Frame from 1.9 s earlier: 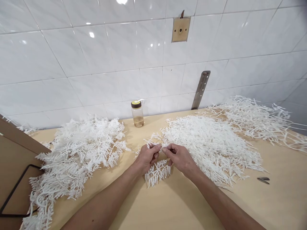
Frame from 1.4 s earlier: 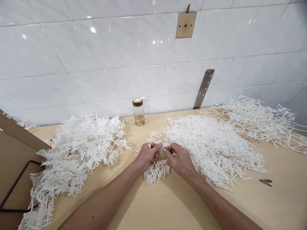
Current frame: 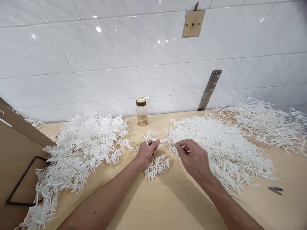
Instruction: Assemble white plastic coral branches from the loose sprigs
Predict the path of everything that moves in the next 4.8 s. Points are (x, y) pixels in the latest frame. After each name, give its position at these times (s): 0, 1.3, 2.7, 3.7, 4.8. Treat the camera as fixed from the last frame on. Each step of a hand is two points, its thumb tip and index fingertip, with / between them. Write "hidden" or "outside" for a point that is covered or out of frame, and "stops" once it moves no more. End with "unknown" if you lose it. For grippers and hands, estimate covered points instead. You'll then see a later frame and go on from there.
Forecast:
left hand: (162, 140)/(155, 147) (167, 144)/(160, 151) (167, 146)/(162, 153) (165, 142)/(158, 149) (167, 145)/(160, 152)
right hand: (178, 145)/(177, 148) (167, 150)/(167, 151) (163, 152)/(165, 156) (161, 156)/(160, 159) (166, 152)/(165, 151)

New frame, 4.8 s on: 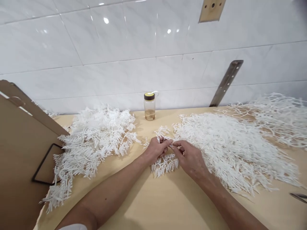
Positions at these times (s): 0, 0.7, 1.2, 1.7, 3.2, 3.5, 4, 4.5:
white plastic coral branch: (164, 160) (163, 161) (164, 157) (165, 157) (164, 159) (164, 159) (158, 151) (163, 155)
left hand: (175, 140)/(168, 146) (175, 139)/(166, 146) (174, 138)/(169, 144) (176, 140)/(171, 142) (178, 142)/(166, 148) (174, 143)/(168, 148) (165, 134)/(161, 140) (172, 136)/(164, 143)
right hand: (174, 147)/(173, 146) (170, 152)/(168, 156) (198, 136)/(197, 136) (181, 142)/(180, 140) (179, 145)/(178, 147) (179, 148)/(178, 153) (176, 148)/(177, 152) (197, 136)/(195, 134)

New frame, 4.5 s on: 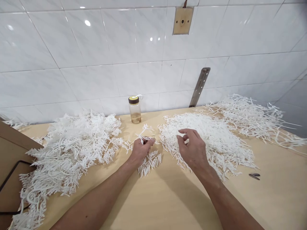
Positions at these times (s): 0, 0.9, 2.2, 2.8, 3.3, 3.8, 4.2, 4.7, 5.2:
white plastic coral branch: (149, 158) (153, 161) hidden (149, 159) (155, 165) (154, 165) (145, 158) (145, 156) (148, 159)
right hand: (178, 137)/(176, 134) (162, 147)/(160, 143) (157, 152)/(156, 157) (175, 135)/(176, 134) (160, 143)/(161, 148) (159, 146)/(162, 151) (156, 154)/(155, 160) (162, 142)/(162, 146) (177, 136)/(176, 135)

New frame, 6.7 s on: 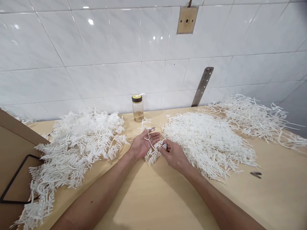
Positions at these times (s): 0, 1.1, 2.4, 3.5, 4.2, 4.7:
white plastic coral branch: (153, 149) (152, 147) (158, 149) (153, 144) (148, 139) (149, 143)
left hand: (149, 129)/(155, 129) (144, 127)/(149, 134) (156, 152)/(160, 148) (150, 149)/(154, 144) (147, 137)/(148, 144) (145, 135)/(151, 141)

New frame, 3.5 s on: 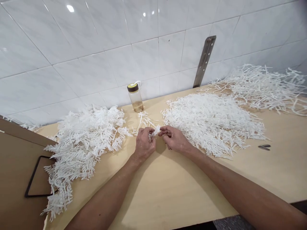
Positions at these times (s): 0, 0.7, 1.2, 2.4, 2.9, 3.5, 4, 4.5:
white plastic coral branch: (154, 132) (148, 128) (149, 131) (159, 135) (156, 135) (155, 136) stops
left hand: (152, 137)/(155, 132) (147, 126)/(149, 132) (144, 124)/(151, 129) (156, 136)/(156, 135) (156, 134)/(156, 142) (156, 132)/(155, 137) stops
right hand: (163, 138)/(159, 131) (161, 137)/(159, 133) (161, 136)/(159, 133) (160, 134)/(160, 135) (158, 134)/(158, 133) (160, 133)/(160, 136) (160, 134)/(162, 139) (161, 132)/(163, 137)

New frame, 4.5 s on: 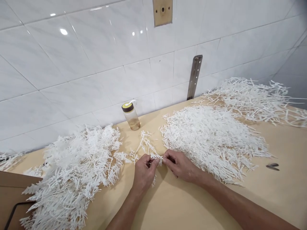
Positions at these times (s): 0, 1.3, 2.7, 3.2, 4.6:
white plastic coral branch: (156, 160) (150, 157) (153, 158) (155, 161) (152, 159)
left hand: (158, 158)/(156, 166) (153, 154)/(146, 164) (153, 154)/(146, 166) (156, 156)/(150, 167) (154, 154)/(149, 164)
right hand: (163, 159)/(166, 165) (163, 158)/(163, 158) (164, 153)/(165, 159) (159, 160)/(160, 164) (201, 128)/(201, 127)

